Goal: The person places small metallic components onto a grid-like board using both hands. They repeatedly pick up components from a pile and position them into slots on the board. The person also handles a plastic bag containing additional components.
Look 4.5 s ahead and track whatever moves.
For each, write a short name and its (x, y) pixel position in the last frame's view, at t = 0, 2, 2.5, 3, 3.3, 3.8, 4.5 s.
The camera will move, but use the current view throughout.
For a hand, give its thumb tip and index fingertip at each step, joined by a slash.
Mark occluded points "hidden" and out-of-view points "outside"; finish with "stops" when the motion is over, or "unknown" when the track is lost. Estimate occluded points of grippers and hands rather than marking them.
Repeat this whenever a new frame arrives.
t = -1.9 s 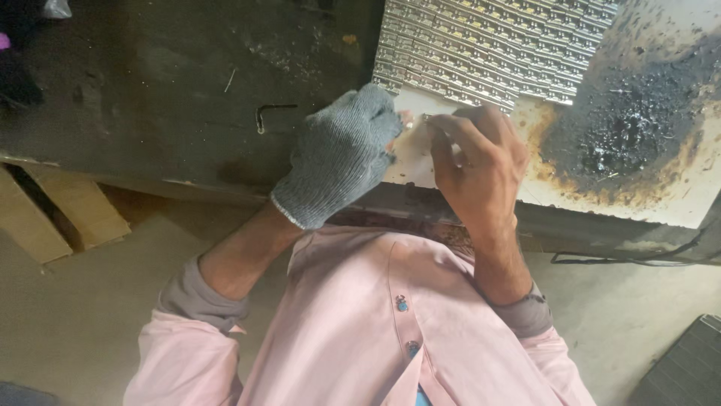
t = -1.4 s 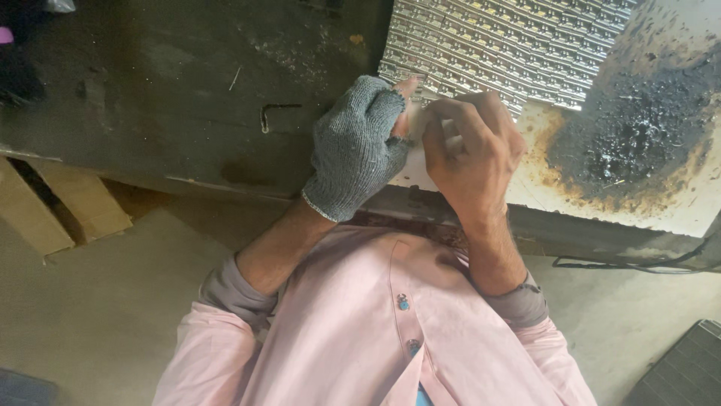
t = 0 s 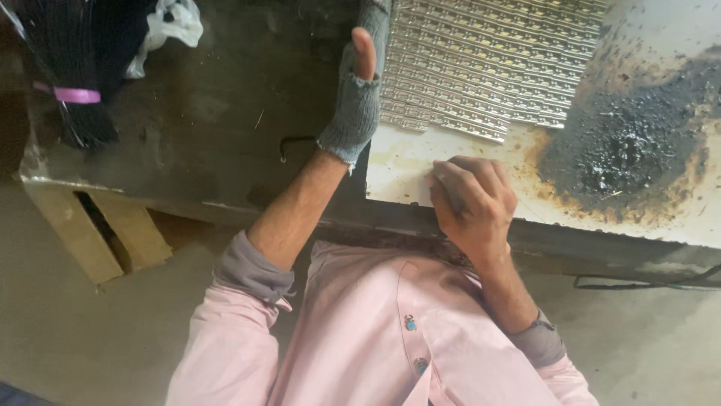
clear plastic bag: hidden outside outside outside (613, 56) (387, 16) outside
left hand: (385, 4)/outside (288, 124)/(276, 125) (314, 140)/(276, 110) (477, 228)/(435, 83) (494, 127)/(501, 50) (373, 105)/(375, 57) outside
right hand: (437, 180)/(440, 164) outside outside outside outside (377, 55)/(372, 12) outside

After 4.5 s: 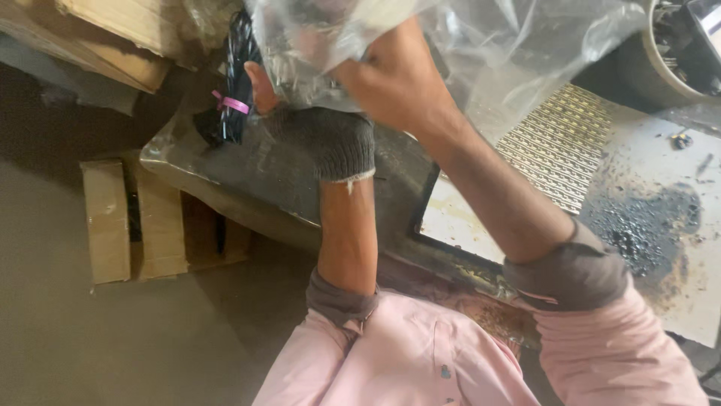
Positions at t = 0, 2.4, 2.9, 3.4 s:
clear plastic bag: (439, 56) hidden (353, 172) (329, 172)
right hand: (314, 47)/(315, 9) (605, 234)/(604, 229) (640, 245)/(630, 219) (348, 197)/(348, 167)

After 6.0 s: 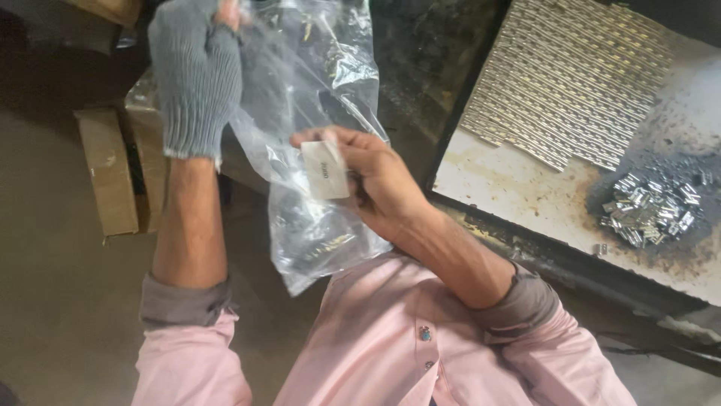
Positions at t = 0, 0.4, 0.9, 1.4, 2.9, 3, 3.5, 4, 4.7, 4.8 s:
clear plastic bag: (315, 147) (256, 144) hidden hidden (256, 251) stops
small metal component: hidden hidden hidden hidden (497, 194) (495, 193) (500, 190) (498, 174) (507, 164) (507, 161)
left hand: outside/(230, 11) (132, 32)/(148, 59) (317, 287)/(329, 270) (613, 210)/(628, 203) (480, 201)/(491, 188) (484, 203)/(492, 186) (486, 209)/(499, 182) (487, 204)/(496, 172) (493, 194)/(504, 164) (494, 194)/(505, 164)
right hand: (329, 135)/(301, 142) (503, 189)/(468, 196) (668, 248)/(669, 231) (665, 241)/(674, 219) (546, 202)/(542, 190) (550, 208)/(549, 194) (566, 212)/(567, 201) (531, 186)/(526, 173) (521, 179)/(530, 165) (532, 190)/(533, 169)

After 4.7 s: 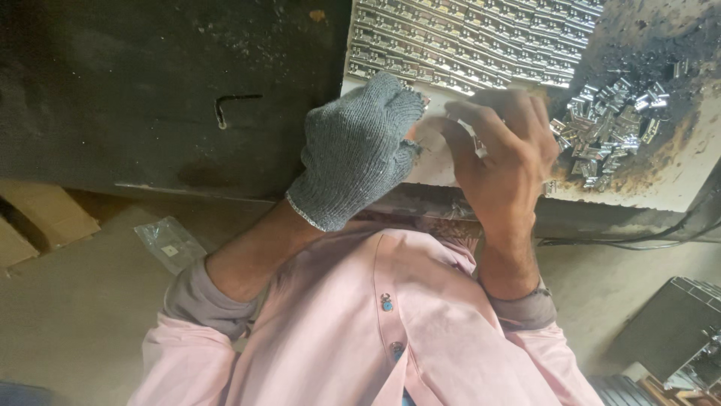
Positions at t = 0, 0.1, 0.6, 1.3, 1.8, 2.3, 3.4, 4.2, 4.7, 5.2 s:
small metal component: hidden hidden hidden (477, 145) (431, 145) (454, 114) hidden hidden hidden hidden
left hand: (413, 144)/(419, 104) (414, 144)/(420, 104) (411, 135)/(412, 103) (470, 161)/(461, 140) (436, 168)/(424, 138) (440, 163)/(455, 125) (489, 161)/(484, 149) (445, 163)/(455, 145) (457, 157)/(461, 141) (472, 154)/(473, 131)
right hand: (443, 121)/(451, 104) (459, 133)/(456, 109) (449, 116)/(449, 97) (486, 154)/(490, 137) (465, 151)/(474, 143) (483, 147)/(480, 127) (509, 146)/(516, 137) (502, 154)/(510, 124) (501, 150)/(503, 130) (497, 137)/(501, 116)

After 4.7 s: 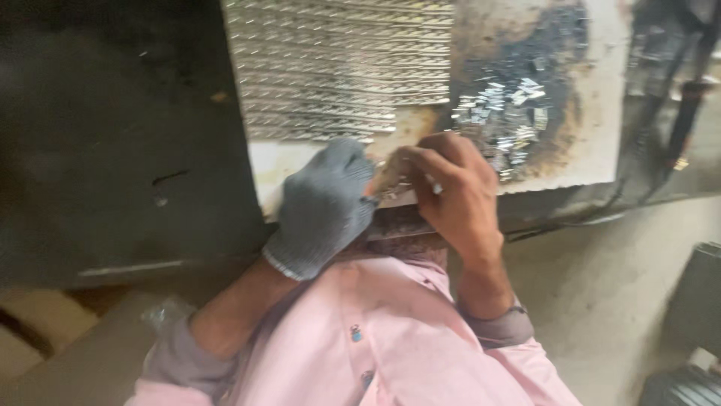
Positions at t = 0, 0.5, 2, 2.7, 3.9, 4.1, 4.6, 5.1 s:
small metal component: hidden hidden hidden hidden hidden (324, 185) (316, 185) (308, 174)
small metal component: hidden hidden hidden hidden hidden (362, 196) (375, 195) (339, 186)
left hand: (373, 182)/(369, 168) (389, 176)/(380, 157) (305, 193)/(312, 170) (279, 185)/(267, 167) (265, 153)/(241, 143) (269, 161)/(245, 157) (319, 211)/(314, 189) (313, 200)/(301, 180)
right hand: (413, 167)/(405, 150) (405, 157)/(397, 139) (335, 187)/(328, 169) (319, 165)/(321, 164) (292, 158)/(278, 143) (359, 177)/(352, 159) (396, 189)/(386, 186) (351, 170)/(345, 163)

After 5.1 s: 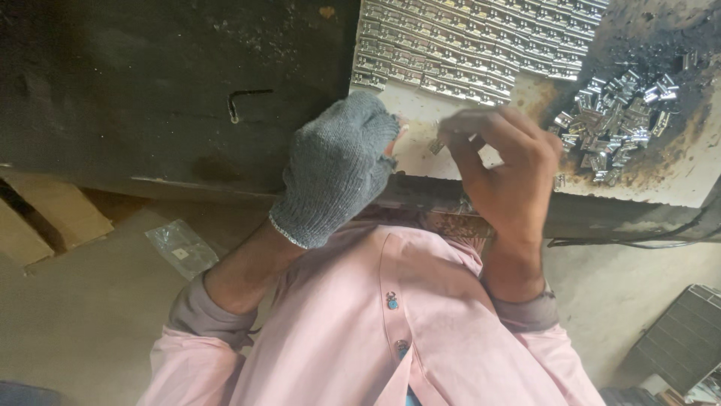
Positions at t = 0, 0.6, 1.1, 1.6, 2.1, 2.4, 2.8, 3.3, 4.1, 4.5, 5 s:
small metal component: (402, 124) (390, 90) hidden hidden hidden hidden hidden hidden hidden hidden hidden
small metal component: (437, 144) (409, 90) hidden hidden hidden hidden hidden hidden hidden hidden hidden
small metal component: hidden hidden (438, 147) (458, 124) (432, 130) (425, 122) (424, 101) hidden hidden hidden hidden
left hand: (397, 153)/(395, 128) (394, 103)/(395, 74) (432, 164)/(432, 148) (443, 165)/(444, 129) (427, 148)/(429, 126) (417, 152)/(423, 125) (418, 120)/(422, 86) (507, 183)/(536, 147) (449, 157)/(451, 135) (442, 153)/(454, 121) (449, 124)/(459, 103)
right hand: (449, 131)/(450, 121) (421, 104)/(423, 79) (494, 155)/(496, 146) (470, 163)/(472, 148) (473, 159)/(471, 140) (454, 144)/(452, 120) (446, 125)/(444, 96) (555, 187)/(575, 181) (486, 152)/(480, 125) (478, 149)/(478, 119) (532, 140)/(541, 131)

